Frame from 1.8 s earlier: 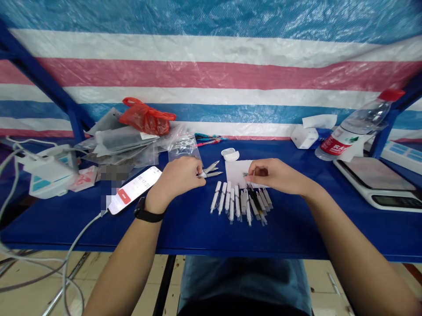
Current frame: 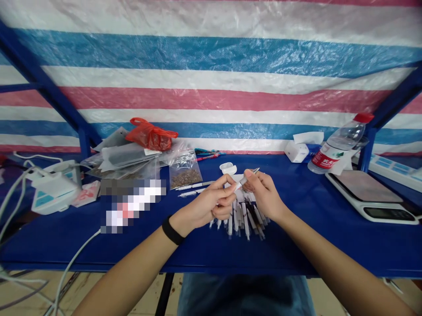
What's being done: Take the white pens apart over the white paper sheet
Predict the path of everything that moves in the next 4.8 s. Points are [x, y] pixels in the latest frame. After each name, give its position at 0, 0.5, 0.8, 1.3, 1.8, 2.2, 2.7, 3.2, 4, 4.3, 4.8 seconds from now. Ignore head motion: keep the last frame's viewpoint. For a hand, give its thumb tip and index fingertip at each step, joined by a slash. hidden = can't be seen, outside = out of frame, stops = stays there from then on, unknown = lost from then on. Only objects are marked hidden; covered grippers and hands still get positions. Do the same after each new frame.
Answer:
pen tip section: [250, 175] [255, 173] [252, 172] [250, 172] [249, 173] [247, 173] [250, 176] [248, 175] [263, 160] [274, 156] [266, 162]
left hand: [239, 185]/[227, 191] [238, 186]/[235, 192] [239, 187]/[235, 194] [243, 185]/[236, 194] [242, 184]/[240, 193] [241, 183]/[240, 191] [242, 187]/[243, 193] [241, 184]/[238, 192] [241, 185]/[244, 191] [240, 186]/[246, 192] [239, 184]/[242, 192]
right hand: [245, 170]/[255, 188] [247, 167]/[258, 187] [245, 167]/[256, 186] [243, 170]/[248, 174] [245, 173]/[247, 156] [241, 178]/[243, 158] [240, 179]/[242, 160] [244, 181]/[242, 164] [258, 165]/[260, 155] [269, 155]/[272, 150] [256, 161]/[261, 161]

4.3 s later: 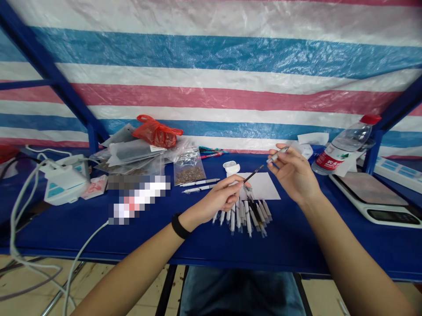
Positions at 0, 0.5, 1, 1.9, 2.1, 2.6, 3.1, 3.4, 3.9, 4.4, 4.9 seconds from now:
white pen barrel: [235, 184] [233, 183] [227, 179] [228, 182] [218, 188] [214, 205] [213, 209] [215, 217] stops
white pen barrel: [196, 190] [196, 190] [196, 190] [196, 190] [196, 190] [196, 190] [196, 190] [200, 189] [204, 187] [208, 182] [242, 178]
pen tip section: [278, 154] [270, 161] [259, 178] [259, 166] [268, 169] [258, 190] [245, 189] [236, 202] hidden hidden hidden
pen tip section: [209, 187] [209, 187] hidden hidden hidden hidden hidden hidden [216, 184] [217, 174] [252, 171]
black ink refill: [253, 174] [249, 175] [242, 170] [243, 173] [262, 179] [256, 201] hidden hidden hidden hidden hidden
left hand: [244, 183]/[249, 190] [243, 181]/[246, 189] [233, 176]/[237, 182] [235, 182]/[235, 187] [219, 183]/[219, 189] [219, 192]/[219, 194] [221, 189]/[218, 197] [220, 186]/[216, 193] [199, 186]/[200, 186] [204, 188]/[203, 188] [239, 186]/[238, 189]
right hand: [274, 154]/[277, 149] [261, 160]/[266, 159] [251, 184]/[254, 185] [251, 164]/[254, 170] [259, 171]/[264, 176] [251, 201]/[261, 203] [238, 196]/[242, 196] [230, 201]/[235, 207] [244, 173]/[250, 182] [241, 174]/[252, 187] [246, 166]/[256, 187]

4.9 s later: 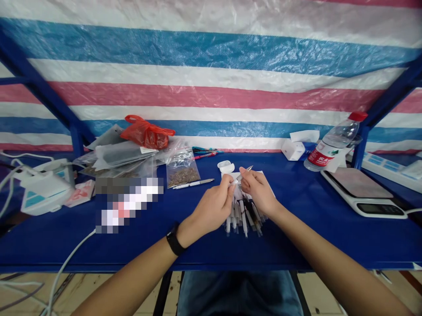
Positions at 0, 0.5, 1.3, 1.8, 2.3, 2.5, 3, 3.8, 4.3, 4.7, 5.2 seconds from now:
white pen barrel: [234, 180] [232, 182] [231, 184] [229, 191] [228, 191] [229, 191] [228, 190] [229, 186] [227, 186] [228, 185] [224, 184]
pen tip section: [246, 171] [244, 171] [241, 175] [241, 178] [242, 176] [244, 175] [242, 175] [247, 170] [266, 156] [250, 172] [259, 177]
left hand: [233, 186]/[232, 190] [236, 181]/[232, 191] [236, 183]/[233, 195] [234, 183]/[234, 195] [234, 183]/[236, 196] [235, 183]/[237, 196] [236, 182]/[235, 196] [238, 178]/[221, 200] [236, 178]/[216, 201] [236, 177]/[218, 200] [233, 177]/[215, 198]
right hand: [239, 166]/[251, 186] [247, 165]/[248, 176] [238, 171]/[241, 175] [241, 171]/[241, 167] [240, 175]/[240, 169] [241, 176]/[240, 167] [239, 175]/[240, 167] [243, 177]/[245, 159] [265, 155]/[270, 144] [242, 173]/[238, 172] [250, 180]/[254, 183]

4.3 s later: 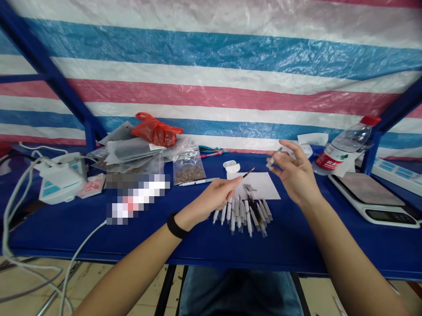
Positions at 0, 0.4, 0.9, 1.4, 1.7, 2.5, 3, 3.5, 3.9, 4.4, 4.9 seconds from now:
white pen barrel: [234, 184] [236, 184] [234, 183] [237, 184] [237, 185] [213, 207] stops
pen tip section: [274, 157] [258, 172] [266, 177] [270, 172] [256, 174] [262, 187] [269, 182] [275, 185] [276, 188] [276, 194] [271, 202]
black ink refill: [248, 173] [245, 174] [244, 170] [245, 170] [243, 174] [257, 190] [260, 187] [262, 189] [265, 191] [265, 195] [262, 209]
left hand: [243, 177]/[223, 199] [243, 176]/[225, 198] [240, 176]/[221, 195] [241, 176]/[222, 195] [242, 176]/[224, 196] [214, 187]/[211, 192] [214, 188]/[208, 200] stops
right hand: [273, 155]/[278, 145] [249, 172]/[245, 172] [256, 180]/[259, 184] [256, 172]/[257, 178] [246, 171]/[243, 176] [248, 195]/[259, 199] [255, 185]/[261, 193] [270, 192]/[269, 193] [271, 196]/[270, 199] [266, 200]/[268, 205] [258, 201]/[265, 211]

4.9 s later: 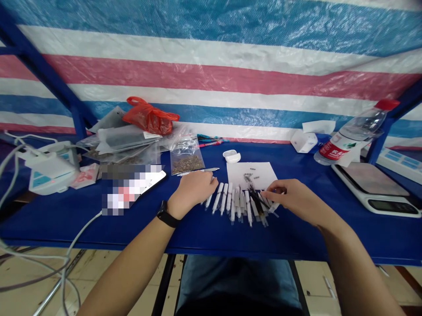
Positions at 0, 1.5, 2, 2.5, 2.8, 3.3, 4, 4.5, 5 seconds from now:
white pen barrel: [196, 171] [196, 171] [196, 171] [196, 171] [196, 171] [206, 170] [207, 173] stops
pen tip section: [273, 193] [249, 188] [243, 195] hidden hidden hidden hidden hidden hidden
left hand: [214, 179]/[207, 191] [209, 176]/[202, 190] [211, 176]/[207, 182] [211, 176]/[207, 182] [209, 173]/[206, 181] [202, 174]/[202, 170] [203, 175]/[203, 174] [204, 174]/[203, 174] [200, 178]/[202, 174]
right hand: [260, 191]/[266, 202] [239, 193]/[252, 197] [236, 195]/[239, 198] [267, 158]/[263, 161] [258, 171]/[247, 169] [261, 178]/[252, 173] [249, 177]/[248, 175] [248, 175]/[248, 173] [252, 170]/[250, 171]

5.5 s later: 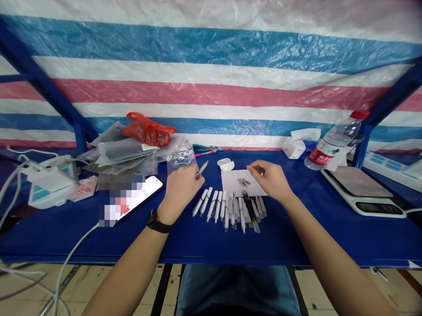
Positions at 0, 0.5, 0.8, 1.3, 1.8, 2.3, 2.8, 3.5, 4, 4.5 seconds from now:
white pen barrel: [200, 172] [236, 176] [230, 178] [228, 176] [228, 176] [228, 175] [226, 175] [227, 176] [224, 173] [225, 172]
pen tip section: [204, 165] [249, 170] [246, 172] [243, 170] [242, 171] [248, 168] [264, 159] [254, 170] [264, 174] [262, 170]
left hand: [196, 177]/[197, 177] [236, 180]/[231, 184] [236, 180]/[228, 187] [230, 179]/[228, 181] [231, 179]/[230, 178] [230, 179]/[234, 174] [229, 177]/[233, 172] [229, 178]/[233, 175] [224, 175]/[225, 173] [224, 176]/[226, 174]
right hand: [247, 167]/[250, 175] [240, 164]/[252, 184] [237, 174]/[242, 179] [237, 174]/[235, 166] [238, 175]/[239, 164] [244, 171]/[247, 162] [264, 156]/[268, 151] [241, 170]/[245, 172] [252, 177]/[255, 180] [251, 173]/[251, 176]

